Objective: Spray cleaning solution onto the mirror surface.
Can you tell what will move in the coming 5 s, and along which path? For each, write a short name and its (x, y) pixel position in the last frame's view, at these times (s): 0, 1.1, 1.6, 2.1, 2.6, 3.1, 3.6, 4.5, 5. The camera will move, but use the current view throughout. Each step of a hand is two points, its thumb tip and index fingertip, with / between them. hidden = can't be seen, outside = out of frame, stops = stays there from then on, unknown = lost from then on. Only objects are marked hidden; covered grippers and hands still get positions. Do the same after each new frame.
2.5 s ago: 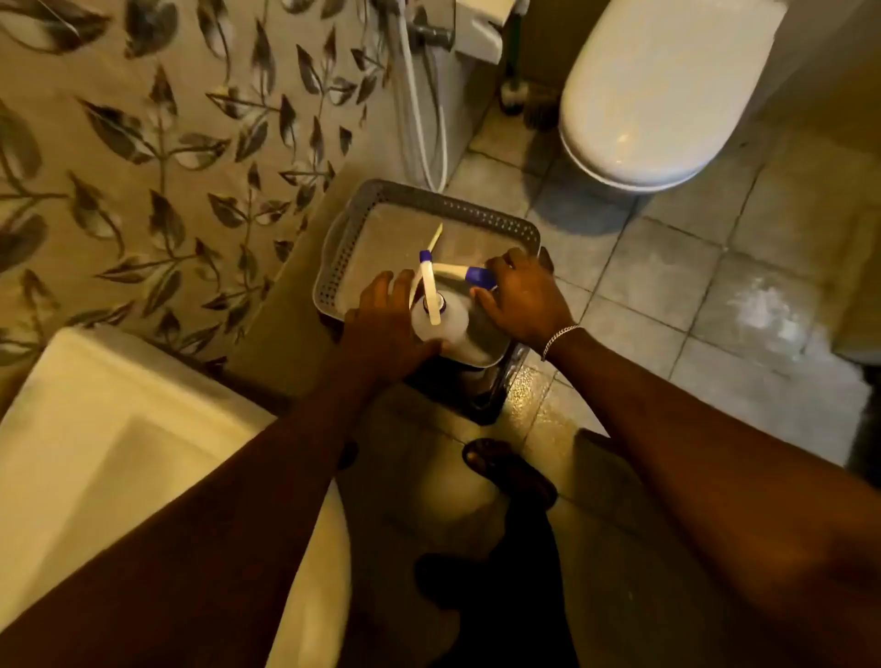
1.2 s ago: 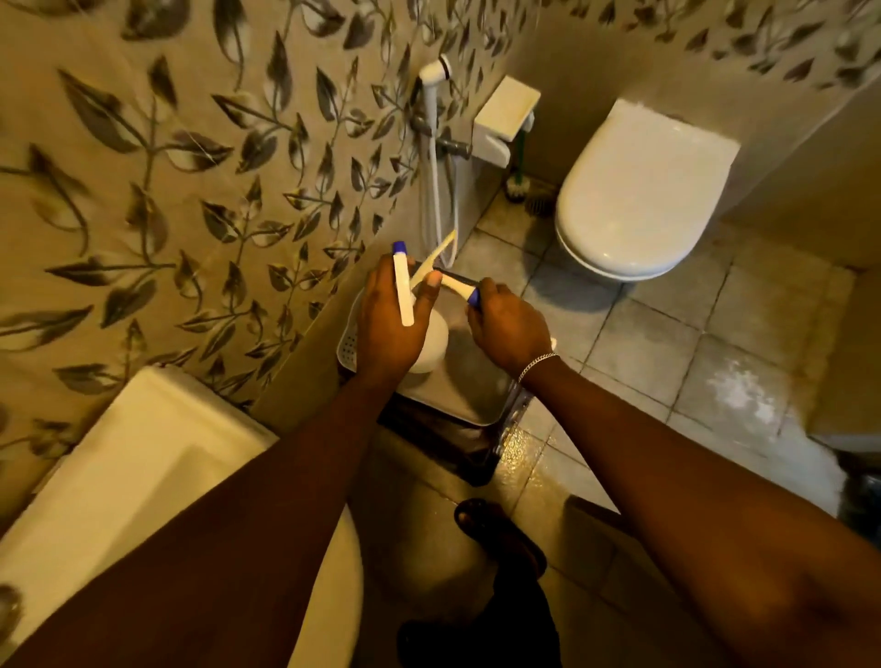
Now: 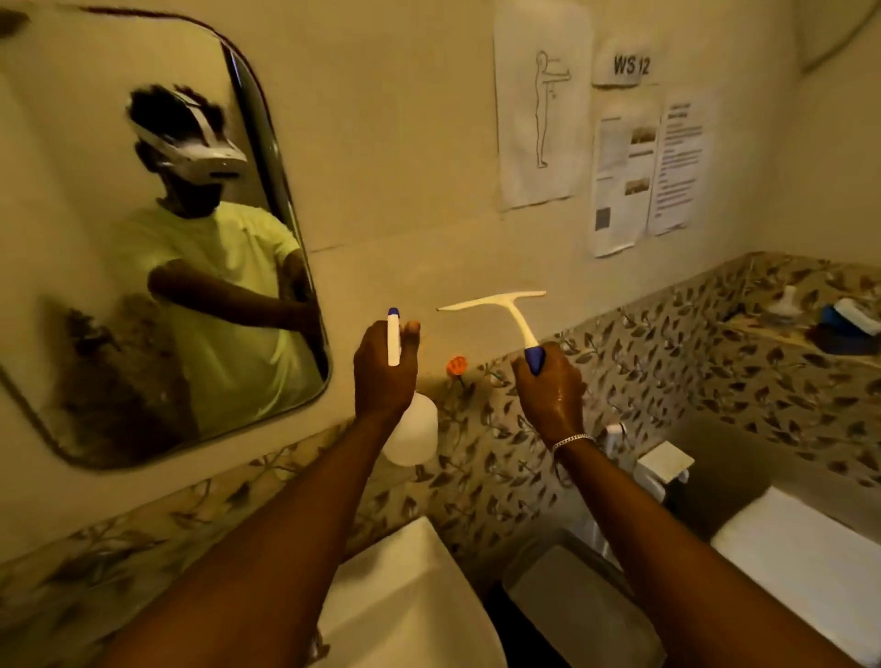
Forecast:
white spray bottle: (407, 410) (46, 403) (84, 379) (222, 339) (186, 409) (118, 489) (225, 453) (179, 522) (163, 587)
white squeegee with blue handle: (524, 332) (282, 192) (301, 187) (369, 186) (358, 213) (316, 223) (356, 222) (359, 251) (335, 263)
left hand: (413, 323)/(408, 340) outside (35, 204)/(48, 219) (180, 176)/(172, 177) (136, 268)/(143, 273) (77, 351)/(86, 365) (200, 324)/(205, 334) (156, 404)/(163, 419) (148, 466)/(154, 483)
right hand: (518, 356)/(528, 367) (286, 215)/(275, 239) (303, 213)/(291, 235) (369, 209)/(358, 227) (358, 235)/(348, 253) (316, 246)/(304, 265) (356, 245)/(346, 264) (358, 271)/(348, 286) (336, 282)/(325, 297)

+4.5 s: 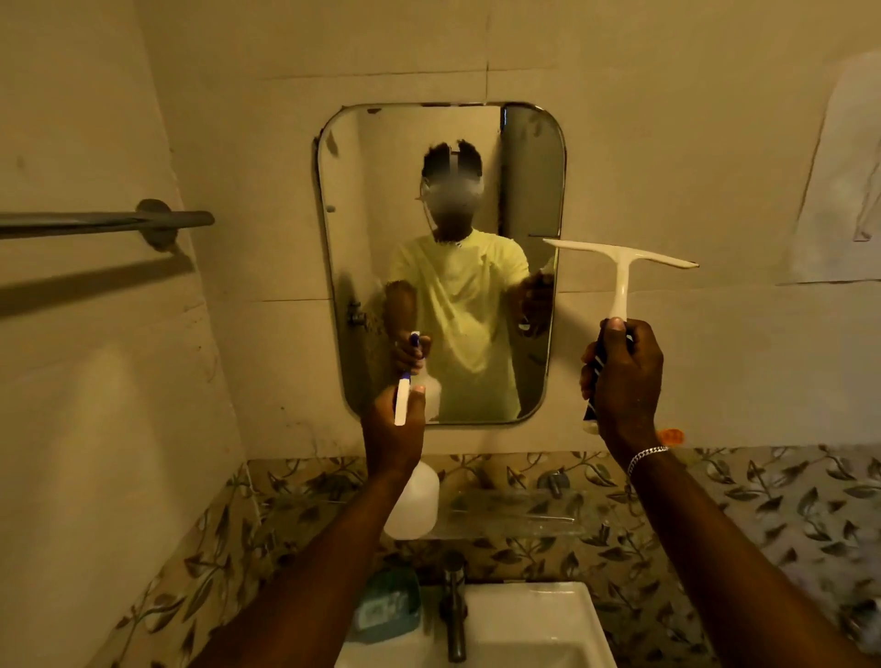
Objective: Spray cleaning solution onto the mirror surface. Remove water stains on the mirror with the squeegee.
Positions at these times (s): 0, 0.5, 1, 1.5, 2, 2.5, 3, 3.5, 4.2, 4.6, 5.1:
white spray bottle: (413, 482) (387, 527) (457, 506) (455, 500) (370, 487) (319, 480) (321, 458) (307, 465) (321, 475) (357, 455) (362, 452)
white squeegee with blue handle: (621, 302) (594, 308) (645, 306) (638, 294) (425, 182) (379, 131) (372, 199) (381, 389) (423, 440) (464, 206) (470, 127)
left hand: (420, 386)/(422, 398) (399, 430)/(400, 445) (475, 409)/(472, 425) (462, 398)/(460, 415) (379, 388)/(378, 396) (329, 380)/(331, 395) (329, 364)/(333, 369) (315, 370)/(319, 375) (333, 377)/(336, 390) (367, 362)/(370, 364) (372, 362)/(376, 364)
right hand: (616, 320)/(598, 331) (591, 325)/(575, 336) (641, 324)/(621, 333) (635, 315)/(614, 327) (431, 186)/(413, 206) (382, 136)/(369, 157) (375, 205)/(371, 222) (379, 408)/(365, 422) (423, 452)/(406, 473) (474, 216)/(446, 241) (480, 131)/(459, 165)

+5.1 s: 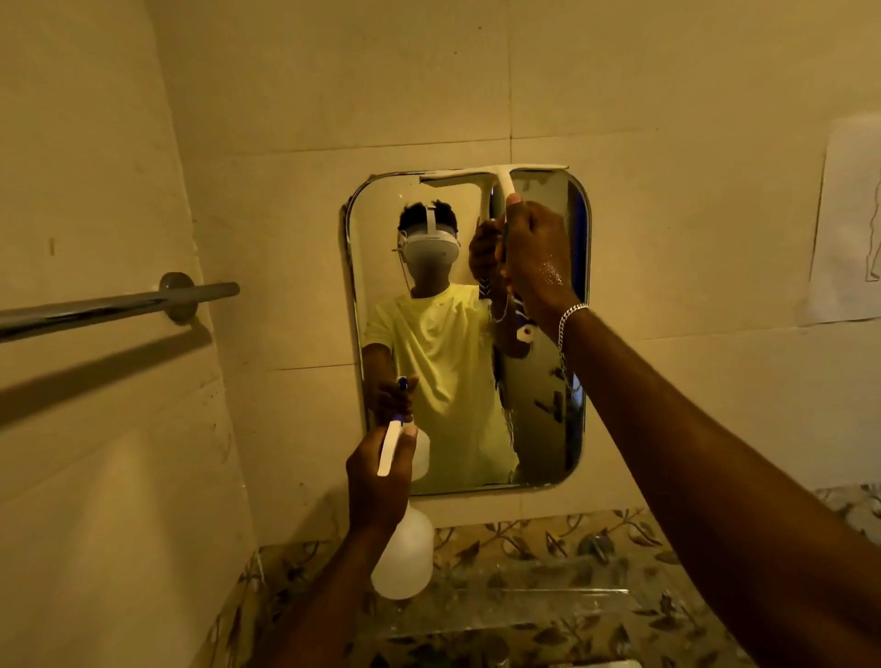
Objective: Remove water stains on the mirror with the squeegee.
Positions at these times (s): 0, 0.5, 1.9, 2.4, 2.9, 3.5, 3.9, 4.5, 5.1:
white spray bottle: (403, 534) (404, 536) (436, 539) (437, 536) (430, 542) (431, 540) (453, 541) (554, 413) (436, 433)
white squeegee with blue handle: (508, 193) (508, 416) (581, 196) (576, 344) (570, 498) (571, 525) (582, 537) (599, 547) (601, 557)
left hand: (408, 431)/(411, 432) (410, 435)/(410, 433) (440, 439)/(440, 437) (440, 438)/(444, 440) (434, 442)/(435, 441) (434, 434)/(433, 437) (453, 430)/(449, 433) (558, 295)/(550, 303) (412, 324)/(413, 336)
right hand: (518, 196)/(496, 227) (510, 435)/(494, 445) (588, 199)/(567, 230) (580, 357)/(560, 369) (575, 521)/(558, 535) (576, 547)/(557, 549) (593, 553)/(570, 560) (606, 566)/(589, 563) (602, 581)/(586, 591)

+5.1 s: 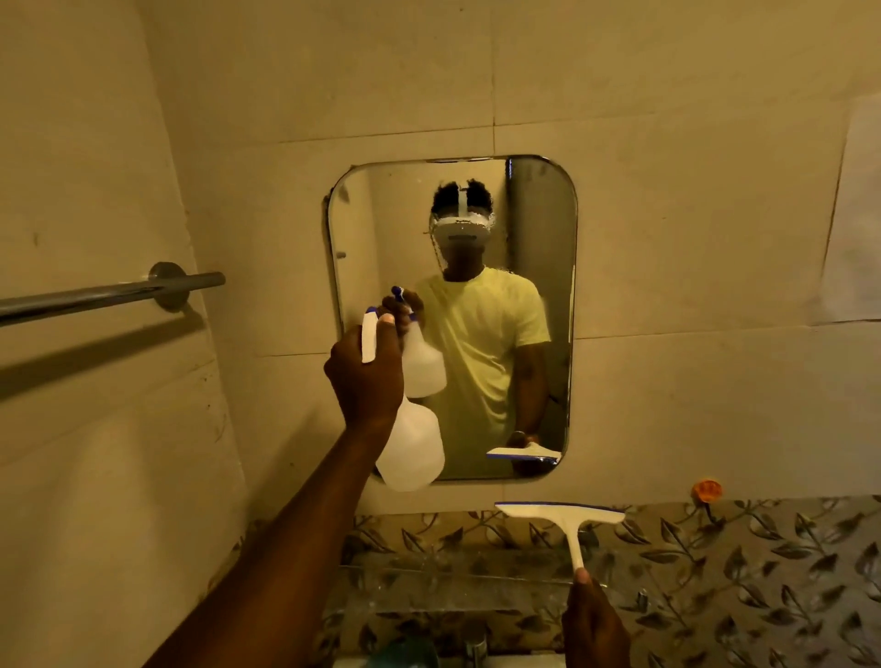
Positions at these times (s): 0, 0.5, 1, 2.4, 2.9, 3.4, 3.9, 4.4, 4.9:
white spray bottle: (405, 424) (428, 483) (536, 487) (397, 585) (400, 546) (401, 540) (393, 536) (389, 555) (375, 536)
white squeegee with blue handle: (575, 552) (590, 563) (604, 573) (591, 429) (539, 198) (531, 182) (525, 346) (538, 532) (492, 253)
left hand: (384, 316)/(386, 328) (425, 383)/(427, 391) (543, 383)/(546, 390) (394, 482)/(398, 491) (398, 445)/(402, 449) (398, 442)/(399, 445) (386, 444)/(392, 450) (386, 458)/(392, 461) (372, 444)/(377, 444)

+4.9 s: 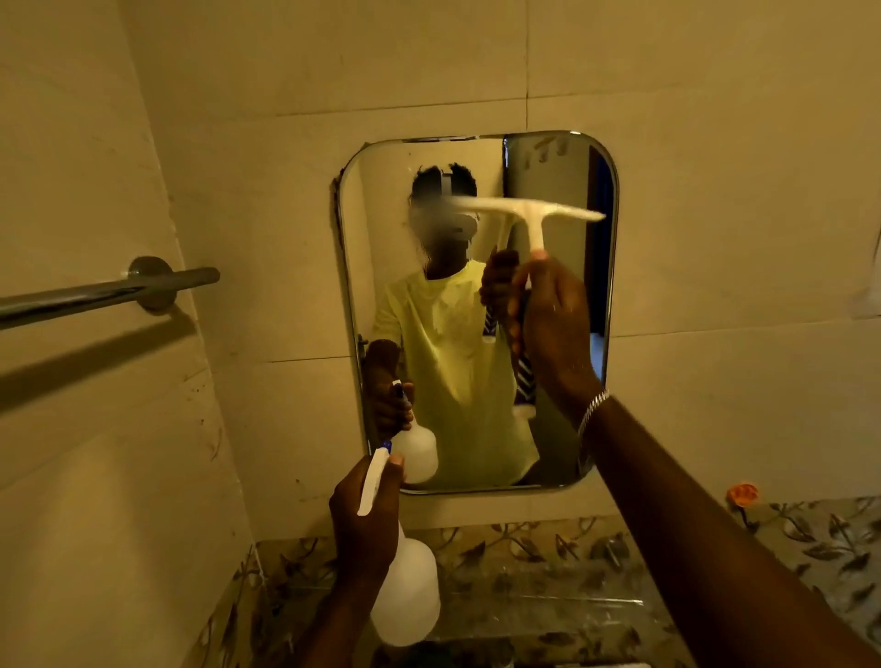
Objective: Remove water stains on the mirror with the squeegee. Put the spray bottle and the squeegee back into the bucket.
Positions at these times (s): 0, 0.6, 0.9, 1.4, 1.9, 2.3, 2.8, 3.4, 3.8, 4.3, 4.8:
white spray bottle: (403, 567) (393, 553) (389, 559) (384, 576) (372, 570) (354, 576) (391, 597) (633, 629) outside outside outside
white squeegee with blue handle: (537, 244) (479, 243) (490, 450) (509, 484) (456, 188) (394, 348) (521, 587) outside outside outside outside
left hand: (393, 460)/(399, 461) (383, 450)/(390, 456) (382, 457)/(390, 459) (374, 467)/(383, 474) (364, 461)/(372, 471) (346, 465)/(354, 476) (387, 484)/(395, 496) (644, 525)/(652, 524) (861, 660)/(819, 614) outside outside
right hand: (538, 258)/(508, 286) (480, 254)/(459, 278) (485, 468)/(466, 497) (505, 501)/(486, 539) (458, 189)/(430, 219) (390, 363)/(370, 384) (529, 606)/(504, 625) outside outside outside outside

